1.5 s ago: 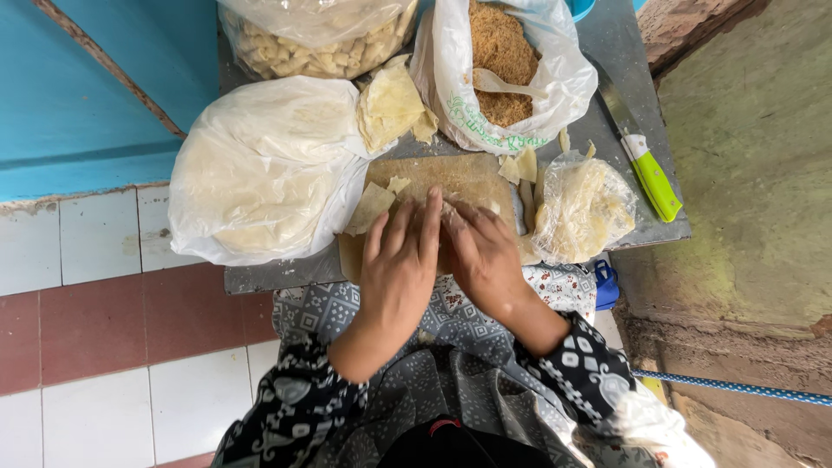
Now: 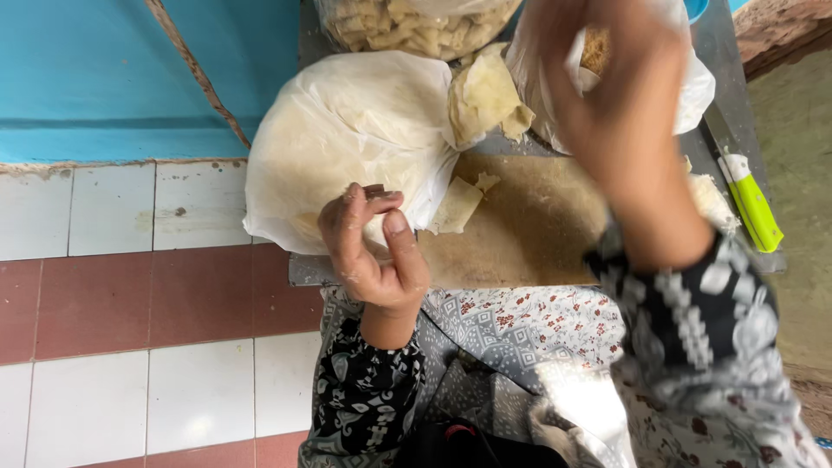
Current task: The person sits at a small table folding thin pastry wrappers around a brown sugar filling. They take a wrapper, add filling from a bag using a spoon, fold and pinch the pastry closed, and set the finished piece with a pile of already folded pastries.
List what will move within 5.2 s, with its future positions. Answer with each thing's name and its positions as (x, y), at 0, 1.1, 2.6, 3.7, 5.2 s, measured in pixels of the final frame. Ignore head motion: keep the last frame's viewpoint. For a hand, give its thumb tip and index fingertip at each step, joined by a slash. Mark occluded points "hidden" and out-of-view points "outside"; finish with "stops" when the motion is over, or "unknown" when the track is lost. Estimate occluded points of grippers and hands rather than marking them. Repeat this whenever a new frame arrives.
thin pastry wrapper: (455, 207) (530, 263) (518, 226) (535, 240) (544, 237)
small torn wrapper scrap: hidden hidden (545, 253) (572, 270) (549, 258)
left hand: (390, 210)/(354, 187) (529, 255)/(539, 241) (504, 217)/(513, 187) (530, 227)/(533, 214) (529, 271)/(528, 251)

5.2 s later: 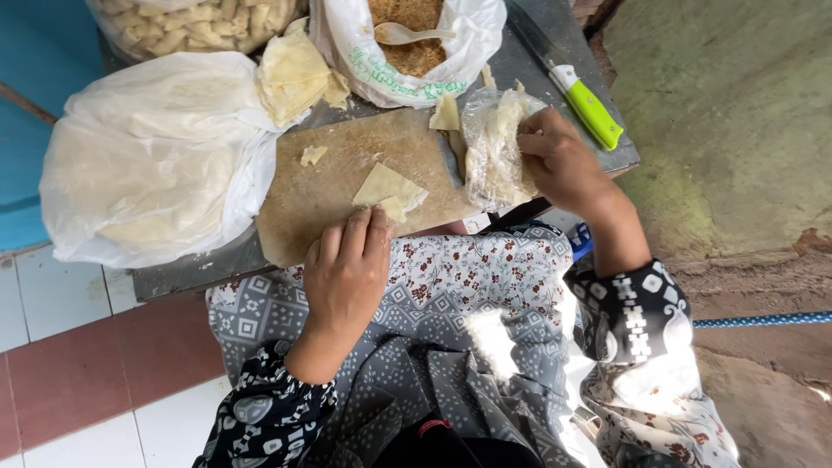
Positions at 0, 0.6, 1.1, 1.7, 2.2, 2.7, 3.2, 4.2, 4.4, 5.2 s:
white plastic spoon: (408, 34) (408, 34) (408, 34) (408, 34) (408, 34) (408, 34) (409, 34) (438, 39) (440, 38) (454, 42)
left hand: (386, 227)/(378, 208) (388, 230)/(380, 207) (389, 231)/(381, 205) (395, 233)/(384, 206) (391, 233)/(380, 213) (371, 215)/(363, 208) (372, 207)/(347, 187) (372, 199)/(363, 193) (374, 194)/(364, 192) (367, 193)/(363, 202)
right hand: (528, 156)/(518, 149) (540, 172)/(515, 163) (563, 168)/(539, 171) (422, 203)/(392, 169) (472, 179)/(438, 158) (543, 249)/(523, 209) (448, 37)/(448, 21) (477, 2)/(470, 6) (482, 9)/(475, 11) (498, 13)/(490, 15)

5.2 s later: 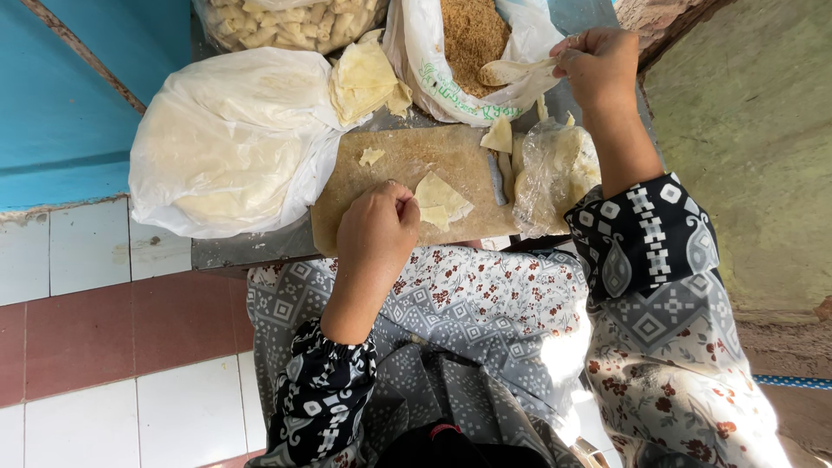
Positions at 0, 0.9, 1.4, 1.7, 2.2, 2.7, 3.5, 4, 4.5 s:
white plastic spoon: (514, 70) (514, 69) (505, 72) (515, 72) (506, 70) (481, 163) (475, 154) (466, 76) (466, 76)
left hand: (413, 200)/(407, 208) (416, 199)/(410, 207) (415, 199)/(409, 206) (416, 196)/(410, 205) (416, 202)/(411, 209) (414, 198)/(409, 211) (415, 201)/(411, 195) (422, 206)/(423, 200) (421, 208)/(422, 201)
right hand: (560, 49)/(552, 49) (564, 50)/(555, 49) (558, 49)/(548, 49) (566, 53)/(556, 51) (557, 54)/(550, 53) (535, 144)/(525, 137) (492, 189)/(488, 176) (498, 144)/(494, 138) (467, 198)/(471, 192)

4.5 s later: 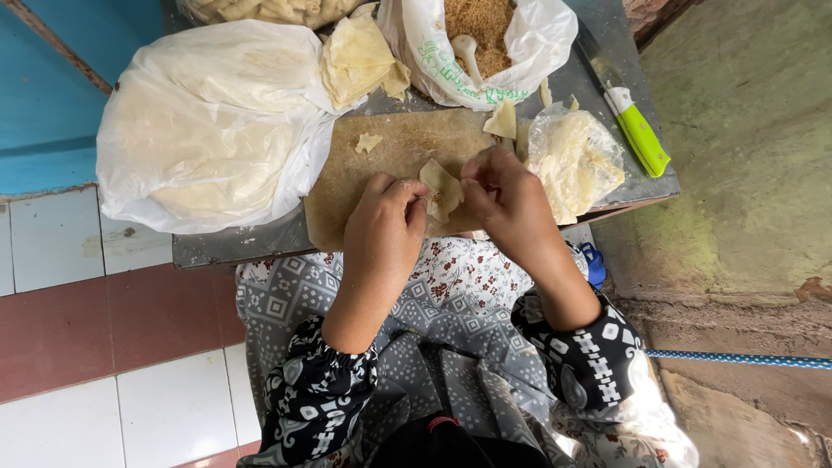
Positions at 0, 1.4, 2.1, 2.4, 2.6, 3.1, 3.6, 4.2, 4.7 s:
left hand: (420, 197)/(420, 190) (430, 193)/(418, 192) (427, 188)/(414, 187) (425, 188)/(420, 187) (417, 182)/(414, 176) (426, 188)/(423, 168) (421, 208)/(416, 165) (421, 203)/(420, 174) (428, 199)/(423, 183)
right hand: (468, 186)/(472, 180) (448, 202)/(458, 197) (447, 189)/(455, 181) (454, 194)/(455, 181) (435, 203)/(442, 187) (439, 192)/(449, 163) (446, 204)/(445, 161) (443, 193)/(459, 113) (444, 203)/(448, 123)

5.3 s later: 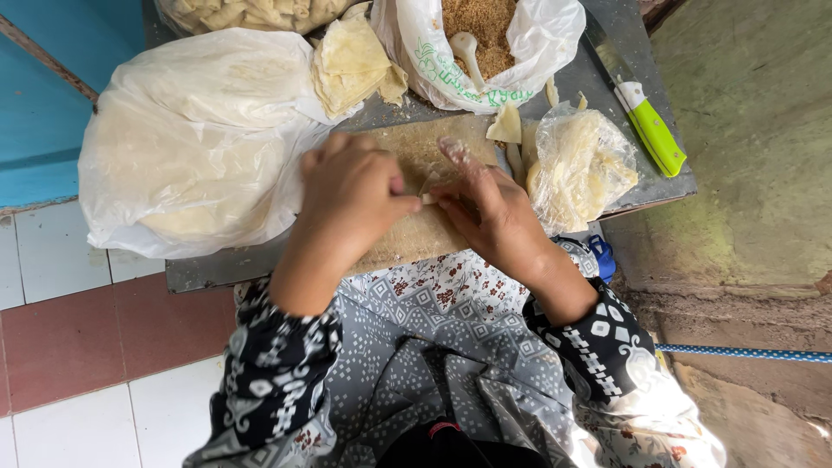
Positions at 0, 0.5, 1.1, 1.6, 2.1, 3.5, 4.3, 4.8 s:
thin pastry wrapper: (429, 198) (439, 187) (423, 186) outside hidden hidden hidden hidden
triangular pastry wrapper stack: hidden hidden hidden hidden hidden (358, 9) (384, 202) (461, 154)
squarish pastry wrapper: hidden hidden hidden hidden hidden hidden (335, 211) (362, 245)
left hand: (417, 202)/(393, 191) (290, 133)/(277, 152) (111, 188)/(115, 198) (105, 175)/(112, 186) (72, 212)/(120, 210) (329, 155)/(320, 130) (330, 201)/(373, 179) (335, 240)/(375, 191)
right hand: (441, 206)/(442, 140) (462, 204)/(455, 151) (438, 197)/(426, 133) outside outside outside (426, 172)/(417, 172) (455, 190)/(474, 119)

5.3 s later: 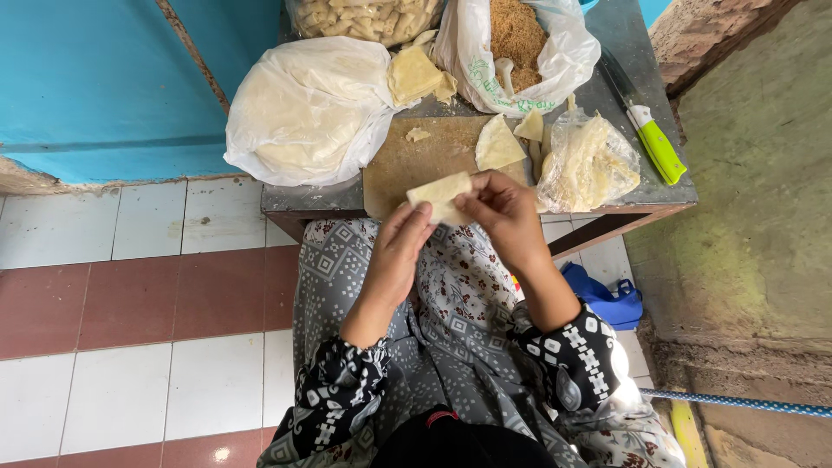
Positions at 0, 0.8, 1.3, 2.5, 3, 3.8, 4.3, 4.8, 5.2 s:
squarish pastry wrapper: (441, 198) (432, 221) (434, 214) (446, 184) stops
small torn wrapper strip: hidden hidden hidden (416, 229) (427, 200) (447, 202) stops
left hand: (423, 205)/(441, 191) (423, 231)/(423, 218) (393, 212)/(401, 206) (404, 236)/(412, 231) (410, 206)/(417, 197) (436, 193)/(435, 182) (432, 179)/(428, 174) (424, 193)/(418, 172) (417, 183)/(410, 178)
right hand: (459, 200)/(458, 190) (454, 221)/(451, 211) (538, 199)/(533, 195) (429, 281)/(425, 258) (545, 136)/(538, 96) (461, 208)/(467, 197) (461, 206)/(476, 198) (513, 198)/(526, 180) (601, 223)/(595, 203)

